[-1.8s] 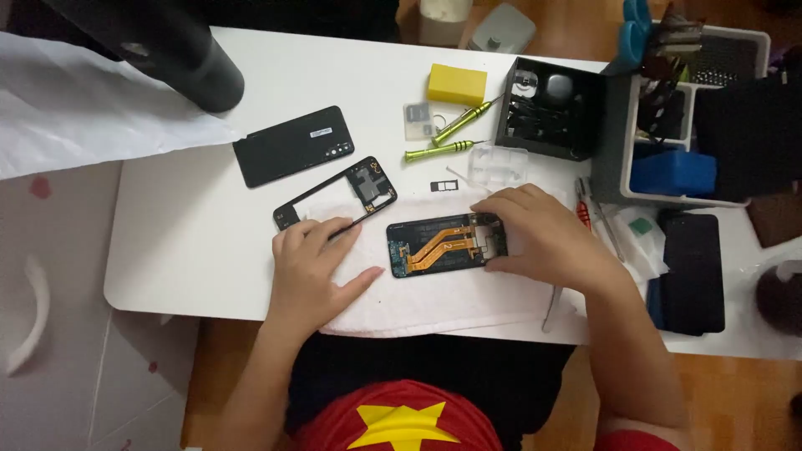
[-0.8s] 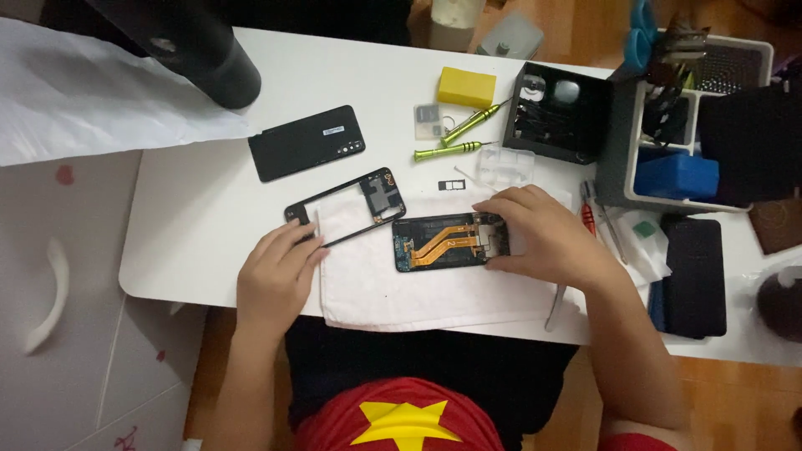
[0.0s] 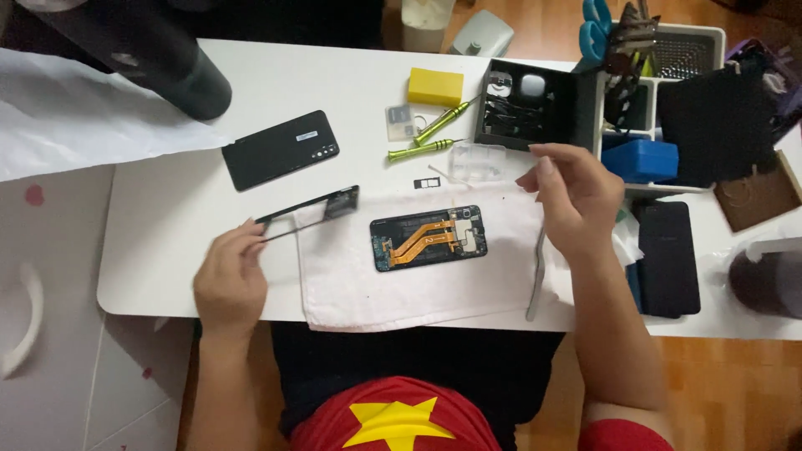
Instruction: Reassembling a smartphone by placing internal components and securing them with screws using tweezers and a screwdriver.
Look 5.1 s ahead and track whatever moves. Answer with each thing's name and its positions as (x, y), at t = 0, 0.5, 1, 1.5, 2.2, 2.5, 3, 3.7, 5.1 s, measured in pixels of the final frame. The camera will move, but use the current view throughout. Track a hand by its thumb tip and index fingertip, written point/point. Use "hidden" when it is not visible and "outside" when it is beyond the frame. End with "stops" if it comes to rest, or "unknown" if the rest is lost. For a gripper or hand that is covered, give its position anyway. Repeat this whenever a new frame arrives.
black phone midframe: (309, 213) (415, 241) (429, 237) (428, 240) (429, 243) (430, 243) (431, 242) (421, 216) (415, 244)
phone body with orange flex cables: (429, 238) (429, 238) (429, 237) (428, 241) (429, 243) (427, 243) (429, 242) (421, 217) (415, 248)
left hand: (262, 240)/(262, 244) (357, 213)/(361, 219) (391, 277)/(382, 203) (390, 277)/(382, 212) (390, 275)/(384, 231) (395, 271)/(388, 231) (399, 276)/(388, 224) (370, 218)/(376, 206) (397, 242)/(399, 238)
right hand: (543, 162)/(530, 150) (446, 265)/(441, 186) (460, 264)/(459, 204) (461, 266)/(453, 208) (464, 264)/(458, 214) (467, 269)/(459, 221) (470, 270)/(457, 218) (470, 215)/(468, 208) (444, 234)/(452, 235)

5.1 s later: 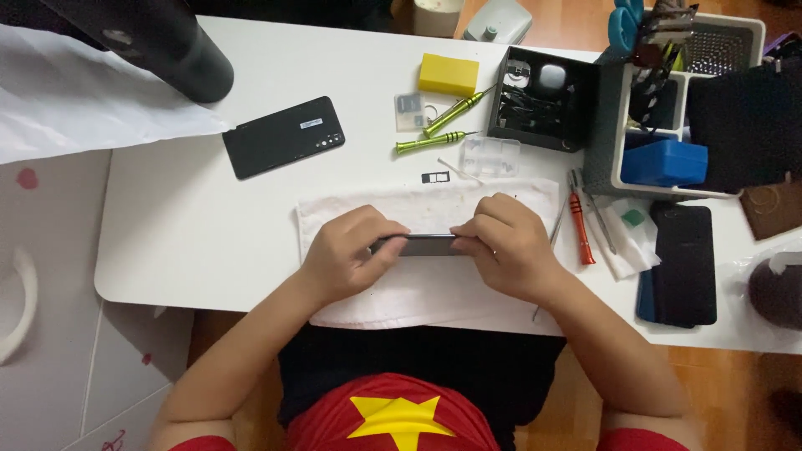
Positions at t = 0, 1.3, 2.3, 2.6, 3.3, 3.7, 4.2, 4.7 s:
black phone midframe: (424, 241) (407, 235) (467, 245) stops
phone body with orange flex cables: (424, 246) (407, 237) (432, 247) stops
clear plastic screw box: (490, 158) (490, 158) (489, 156) (486, 159) (482, 160) (473, 160) stops
left hand: (405, 240)/(407, 235) (373, 228)/(373, 232) (420, 275)/(417, 238) (437, 252)/(436, 224) (409, 172)/(396, 172) (458, 185)/(467, 155) (458, 199)/(469, 163) (456, 199)/(470, 163)
right hand: (454, 232)/(462, 233) (430, 257)/(427, 239) (520, 188)/(505, 172) (509, 189)/(498, 184) (514, 174)/(506, 169) (494, 179)/(490, 162) (488, 182)/(486, 158) (493, 180)/(482, 158)

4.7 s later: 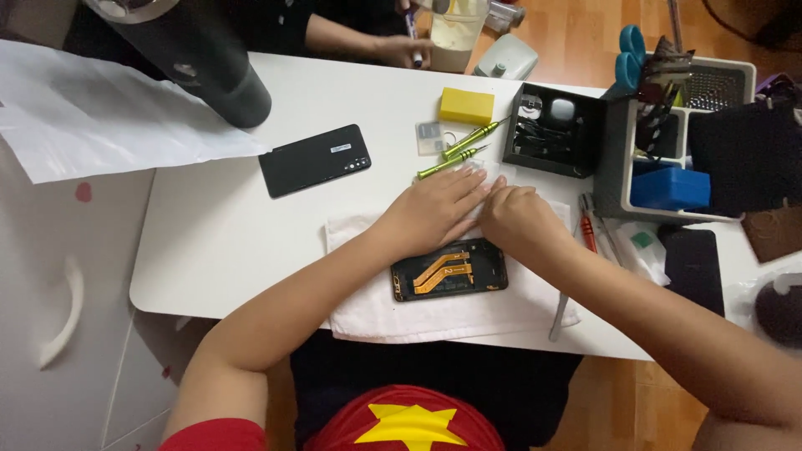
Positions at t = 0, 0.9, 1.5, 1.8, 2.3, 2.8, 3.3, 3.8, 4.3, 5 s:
metal tweezers: (558, 316) (558, 316) (552, 322) (593, 296) (594, 236) (567, 222) (562, 219) (581, 243) (578, 273) (579, 274)
left hand: (475, 220)/(488, 187) (476, 222)/(486, 189) (474, 221)/(484, 190) (474, 219)/(482, 191) (474, 220)/(484, 191) (475, 220)/(486, 189) (475, 220)/(486, 190) (474, 219)/(484, 191) (480, 254)/(476, 246) (483, 263)/(485, 249)
right hand: (508, 203)/(498, 182) (525, 174)/(505, 159) (568, 291)/(565, 247) (641, 306)/(613, 264) (565, 220)/(544, 220) (548, 216)/(537, 211) (541, 213)/(533, 210) (559, 238)/(544, 236) (552, 266)/(539, 265) (548, 266)/(535, 268)

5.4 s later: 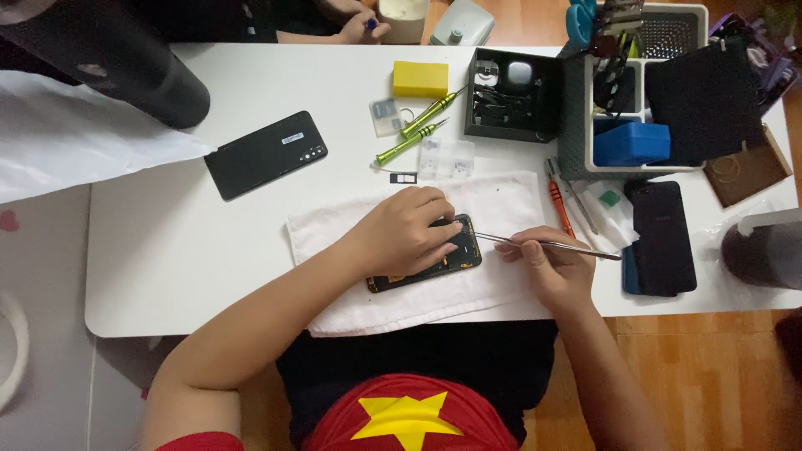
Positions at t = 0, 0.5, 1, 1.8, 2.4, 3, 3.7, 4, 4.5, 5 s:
metal tweezers: (546, 246) (545, 245) (543, 246) (538, 245) (544, 241) (541, 239) (539, 239) (540, 241) (558, 242) (512, 264)
right hand: (522, 239)/(508, 242) (522, 239)/(508, 242) (518, 239)/(506, 241) (518, 241)/(506, 242) (531, 239)/(516, 238) (523, 232)/(512, 230) (519, 234)/(511, 234) (520, 234)/(512, 234) (541, 231)/(534, 233) (559, 230)/(571, 220)

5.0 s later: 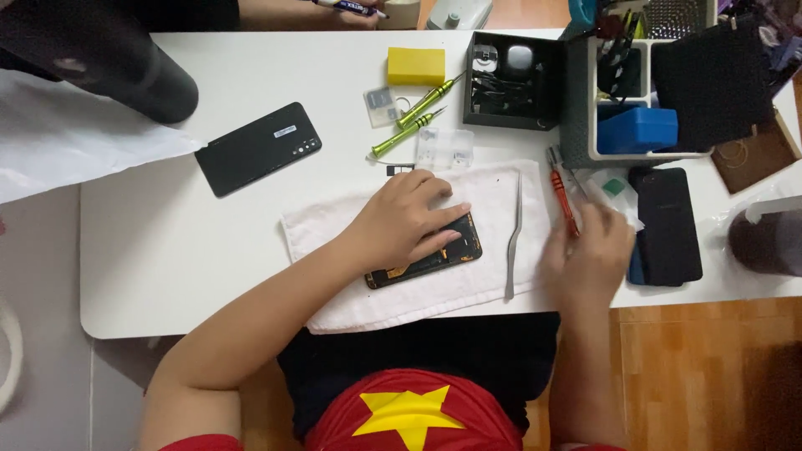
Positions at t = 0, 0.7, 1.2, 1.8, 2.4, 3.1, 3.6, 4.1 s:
red screwdriver: (564, 202) (608, 222) (613, 241) (675, 258) (573, 214) (510, 184) (508, 184) (504, 192)
thin metal pry tool: (577, 197) (567, 199) (552, 229) (588, 195) stops
left hand: (456, 234)/(461, 211) (453, 228)/(460, 207) (468, 234)/(479, 195) (561, 214)/(574, 187) (461, 185)/(477, 176) (458, 205)/(462, 200) stops
right hand: (562, 220)/(575, 210) (645, 232)/(633, 236) (676, 261)/(650, 247) (737, 286)/(703, 268) (640, 194)/(606, 196) (541, 165)/(519, 174) (540, 166)/(520, 171) (521, 180)/(516, 179)

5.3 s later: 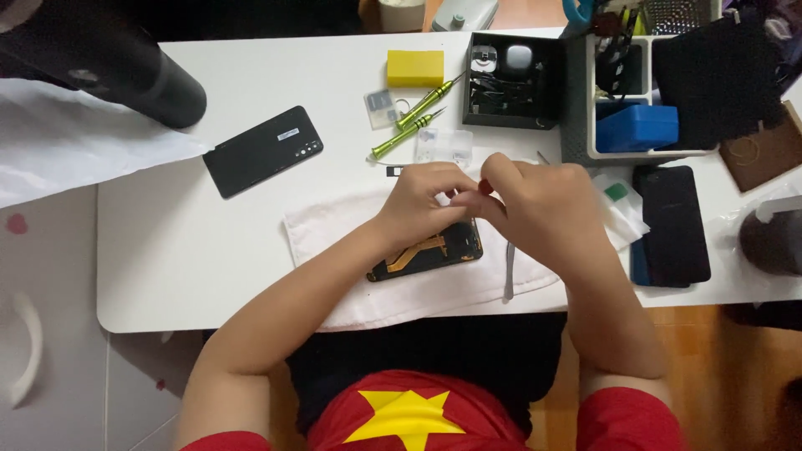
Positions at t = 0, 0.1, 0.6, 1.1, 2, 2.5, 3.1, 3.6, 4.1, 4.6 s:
metal tweezers: (510, 268) (510, 268) (510, 268) (510, 268) (510, 268) (510, 268) (526, 275) (582, 180) (524, 184) (523, 182)
red screwdriver: (485, 188) (487, 189) (492, 193) (480, 189) (479, 194) (485, 181) (424, 135) (398, 118) (416, 128) (417, 127)
left hand: (482, 202)/(479, 201) (487, 198)/(484, 210) (488, 205)/(484, 215) (476, 190)/(464, 211) (490, 204)/(483, 201) (472, 198)/(482, 201) (438, 158)/(450, 148) (416, 141)/(429, 132) (428, 140)/(440, 132) (431, 140)/(442, 131)
right hand: (465, 195)/(492, 184) (475, 184)/(493, 186) (480, 182)/(500, 195) (471, 182)/(472, 181) (484, 179)/(475, 180) (477, 195)/(482, 146) (536, 242)/(521, 231) (561, 166)/(520, 150) (514, 162)/(492, 172) (507, 162)/(488, 171)

